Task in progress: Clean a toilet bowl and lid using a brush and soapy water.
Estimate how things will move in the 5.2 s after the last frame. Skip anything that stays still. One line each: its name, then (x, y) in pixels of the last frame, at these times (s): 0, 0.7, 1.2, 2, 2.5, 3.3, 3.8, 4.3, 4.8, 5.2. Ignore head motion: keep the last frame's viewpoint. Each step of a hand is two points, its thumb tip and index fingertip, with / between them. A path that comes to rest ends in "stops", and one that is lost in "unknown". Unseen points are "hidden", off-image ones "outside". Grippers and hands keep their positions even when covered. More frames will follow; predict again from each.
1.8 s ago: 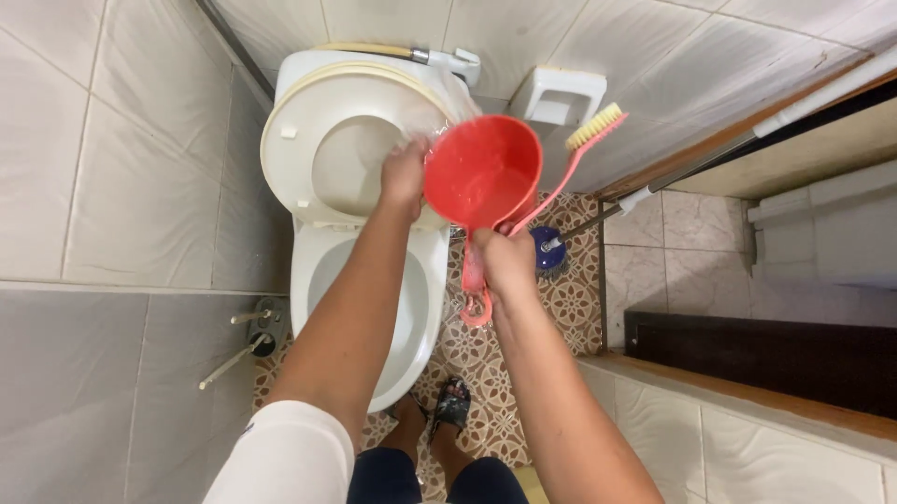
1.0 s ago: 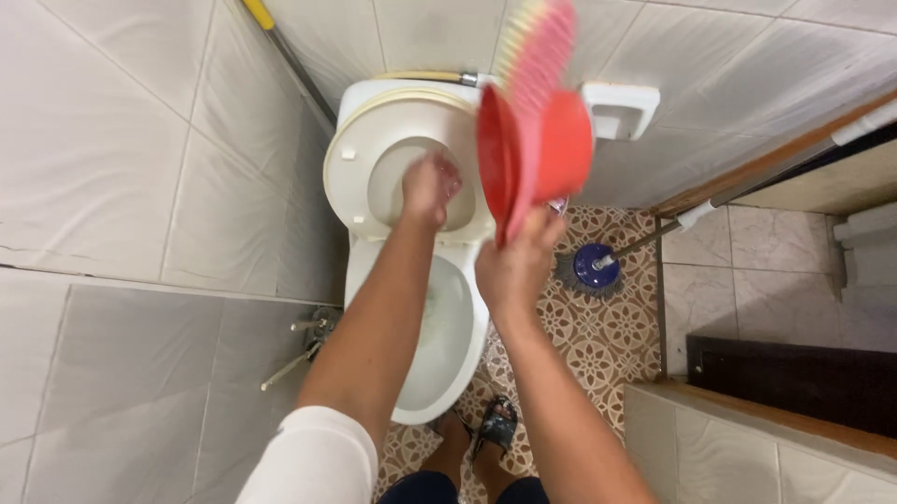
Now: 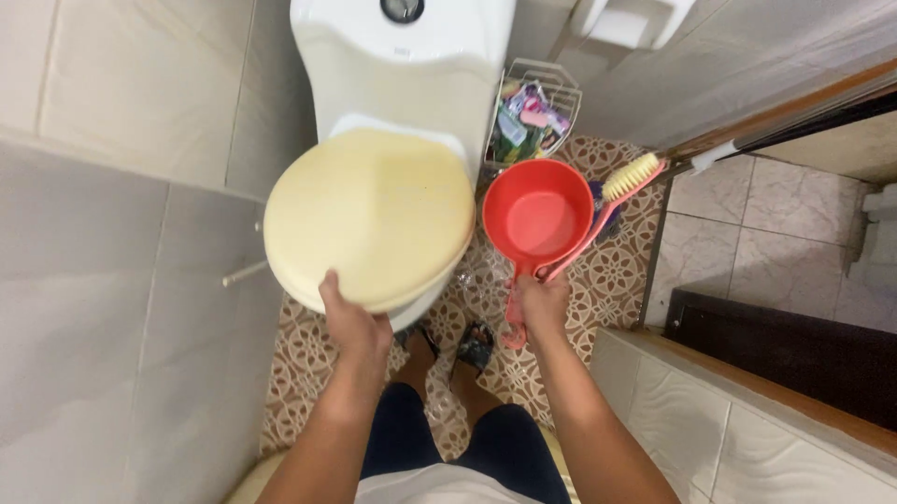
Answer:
red plastic water dipper: (538, 214) (490, 291) (492, 345) outside outside outside (553, 503) (413, 347) (363, 279) (349, 254)
pink scrub brush: (607, 210) (548, 298) (545, 365) outside outside outside outside (466, 331) (408, 280) (411, 263)
left hand: (331, 273)/(343, 261) (347, 314)/(370, 320) (445, 352)/(453, 391) outside outside outside outside (403, 388)/(407, 405) (355, 321)/(354, 327) (348, 296)/(345, 301)
right hand: (522, 276)/(533, 267) (475, 341)/(479, 332) (469, 395)/(464, 389) outside outside outside outside (464, 383)/(475, 360) (418, 321)/(420, 290) (425, 314)/(422, 280)

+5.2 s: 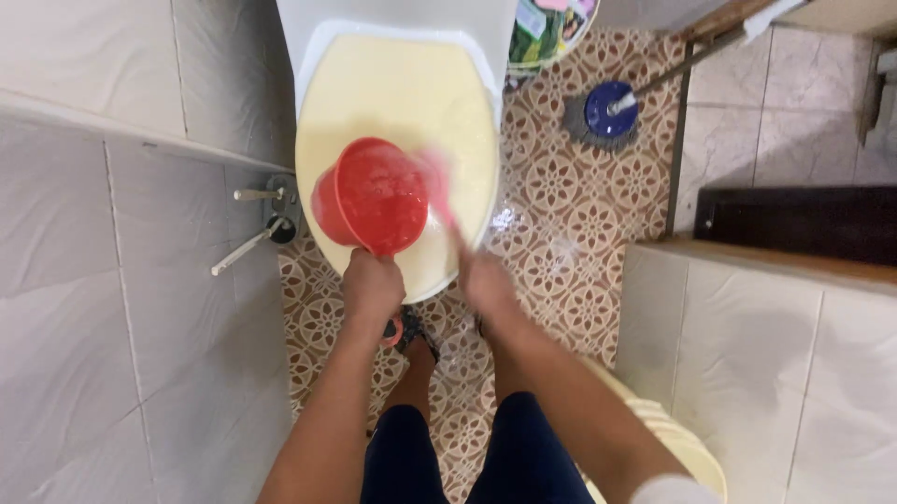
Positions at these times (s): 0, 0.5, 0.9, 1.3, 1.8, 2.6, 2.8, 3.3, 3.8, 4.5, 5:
red plastic water dipper: (371, 199) (404, 181) (397, 184) (359, 207) (314, 209) (308, 299) (319, 296) (324, 302) (324, 291) (288, 335) (277, 342)
pink scrub brush: (442, 200) (464, 220) (444, 149) (435, 157) (378, 154) (430, 144) (428, 247) (435, 201) (410, 173) (350, 223) (336, 255)
left hand: (383, 252)/(377, 259) (428, 227)/(421, 249) (428, 229)/(433, 252) (397, 250)/(402, 273) (353, 255)/(348, 267) (347, 343)/(355, 365) (355, 338)/(363, 359) (357, 346)/(363, 368) (359, 332)/(367, 352) (330, 365)/(341, 384) (322, 371)/(334, 386)
right hand: (470, 257)/(459, 218) (500, 273)/(486, 236) (490, 211)/(477, 181) (480, 206)/(470, 187) (433, 202)/(433, 198) (475, 229)/(476, 220) (469, 287)/(453, 258) (467, 247)/(456, 213) (443, 222)/(437, 186) (412, 244)/(404, 231) (400, 242)/(360, 241)

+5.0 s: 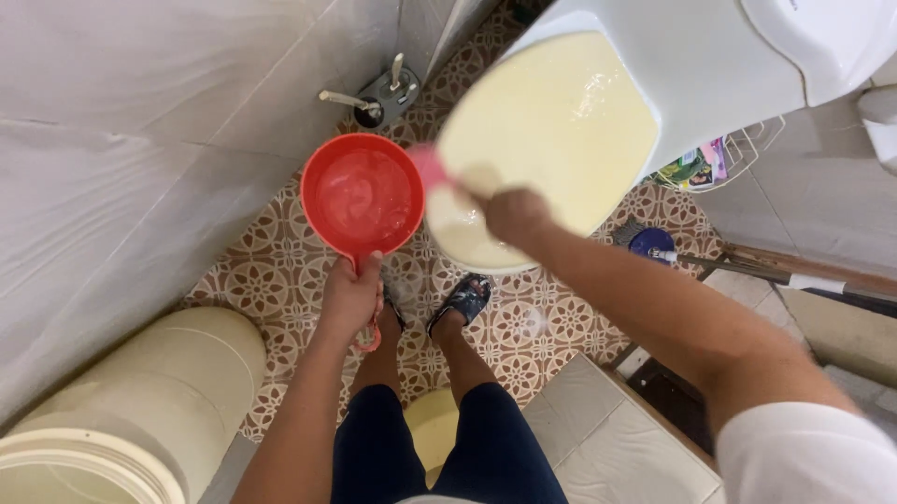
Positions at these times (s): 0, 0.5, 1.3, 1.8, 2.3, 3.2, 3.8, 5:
red plastic water dipper: (362, 196) (369, 205) (455, 202) (507, 205) (508, 214) (480, 187) (510, 183) (368, 203)
pink scrub brush: (439, 172) (445, 222) (539, 269) (512, 278) (523, 301) (624, 156) (636, 132) (445, 141)
left hand: (376, 251)/(372, 272) (382, 259)/(377, 278) (447, 259)/(433, 279) (487, 256)/(471, 272) (492, 264)/(473, 280) (473, 246)/(460, 261) (501, 241)/(486, 257) (379, 261)/(371, 275)
right hand: (498, 209)/(466, 179) (500, 253)/(460, 226) (532, 320)/(548, 295) (479, 318)/(506, 302) (492, 340)/(523, 323) (591, 209)/(610, 188) (607, 181)/(614, 170) (490, 190)/(492, 181)

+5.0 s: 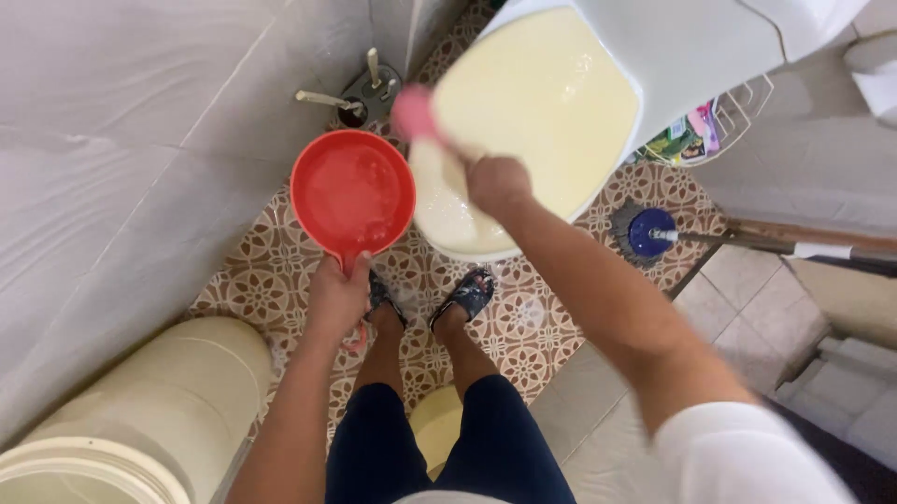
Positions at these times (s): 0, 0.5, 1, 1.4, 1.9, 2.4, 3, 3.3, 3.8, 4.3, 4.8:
red plastic water dipper: (352, 193) (326, 207) (369, 190) (395, 181) (393, 184) (410, 189) (428, 181) (446, 148) (475, 115) (483, 100) (497, 62)
pink scrub brush: (429, 130) (456, 266) (494, 277) (481, 273) (465, 264) (470, 238) (536, 144) (496, 123) (532, 52) (576, 3) outside
left hand: (367, 251)/(361, 266) (346, 266)/(342, 284) (376, 250)/(368, 269) (394, 241)/(379, 259) (390, 244)/(377, 258) (402, 248)/(385, 264) (422, 238)/(410, 252) (450, 206)/(440, 226) (489, 173)/(479, 193) (490, 160)/(479, 182) (504, 121)/(491, 141)
right hand: (478, 175)/(479, 167) (513, 279)/(471, 262) (554, 312)/(521, 291) (545, 318)/(512, 289) (519, 305)/(490, 277) (510, 281)/(496, 263) (539, 203)/(551, 170) (521, 181)/(521, 164) (545, 111)/(545, 113) (618, 70)/(598, 25) outside

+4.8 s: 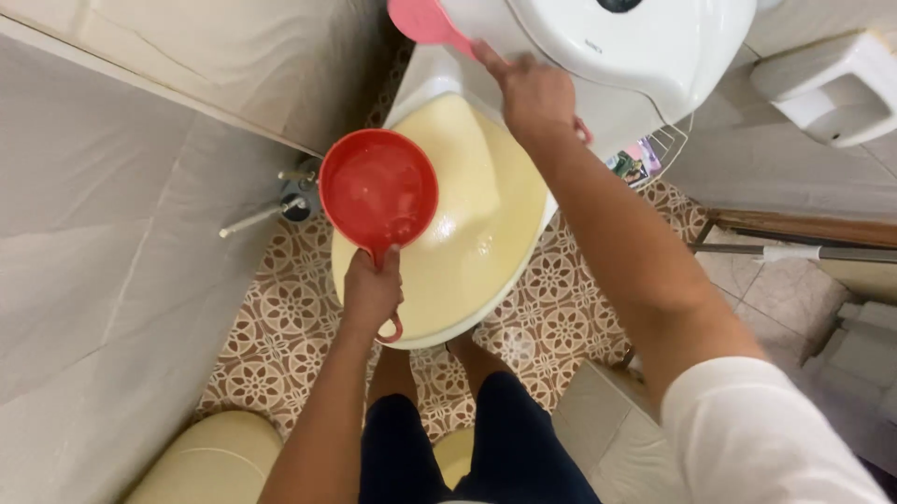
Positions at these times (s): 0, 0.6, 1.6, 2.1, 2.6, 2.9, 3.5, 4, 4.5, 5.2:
red plastic water dipper: (378, 190) (383, 181) (397, 176) (418, 173) (444, 177) (444, 178) (483, 86) (420, 172) (402, 176) (423, 168)
pink scrub brush: (446, 31) (495, 48) (513, 33) (567, 130) (547, 142) (502, 96) (550, 151) (563, 149) (508, 123) (568, 163)
left hand: (397, 244)/(392, 263) (400, 240)/(396, 260) (419, 240)/(413, 260) (436, 234)/(428, 256) (454, 241)/(446, 261) (457, 235)/(449, 254) (507, 177)/(483, 183) (443, 230)/(439, 249) (420, 237)/(412, 252) (437, 230)/(426, 244)
right hand: (517, 83)/(480, 42) (551, 133)/(525, 77) (572, 118)/(548, 51) (605, 210)/(596, 153) (585, 200)/(587, 150) (547, 163)/(542, 112) (579, 207)/(579, 178) (603, 201)/(607, 198) (560, 160)/(556, 151) (602, 196)/(614, 205)

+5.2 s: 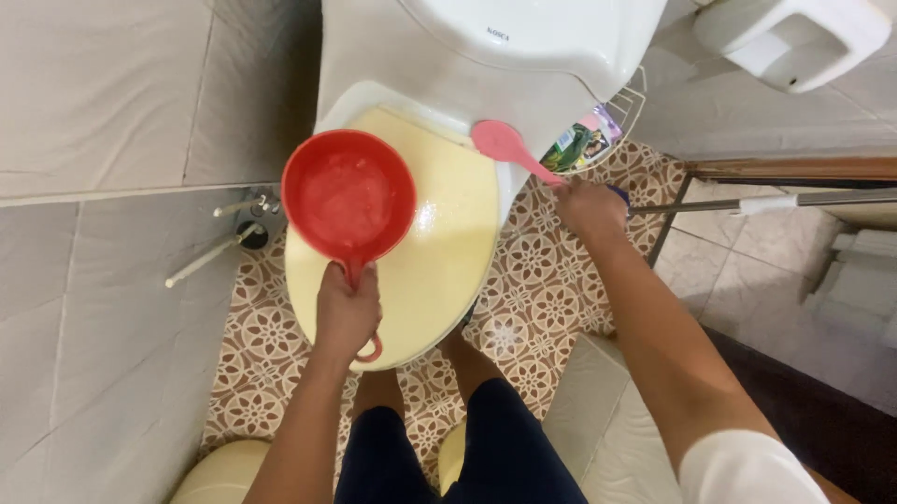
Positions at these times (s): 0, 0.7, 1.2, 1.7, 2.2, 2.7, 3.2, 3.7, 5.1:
red plastic water dipper: (348, 196) (409, 39) outside outside (393, 107) (281, 102) (273, 111) (309, 116) (447, 112)
pink scrub brush: (517, 153) (580, 49) outside outside outside outside outside (586, 21) (629, 48)
left hand: (375, 260)/(367, 275) (442, 168)/(434, 190) (462, 70)/(439, 67) (480, 48)/(456, 68) (432, 203)/(426, 225) (334, 199)/(338, 219) (320, 217)/(321, 238) (353, 218)/(355, 241) (471, 212)/(462, 232)
right hand: (557, 183)/(573, 189) (591, 158)/(597, 91) (569, 113)/(577, 35) (559, 82)/(562, 10) (542, 56)/outside (488, 61)/outside (488, 50)/(491, 54) (566, 125)/(593, 58) (625, 134)/(637, 70)

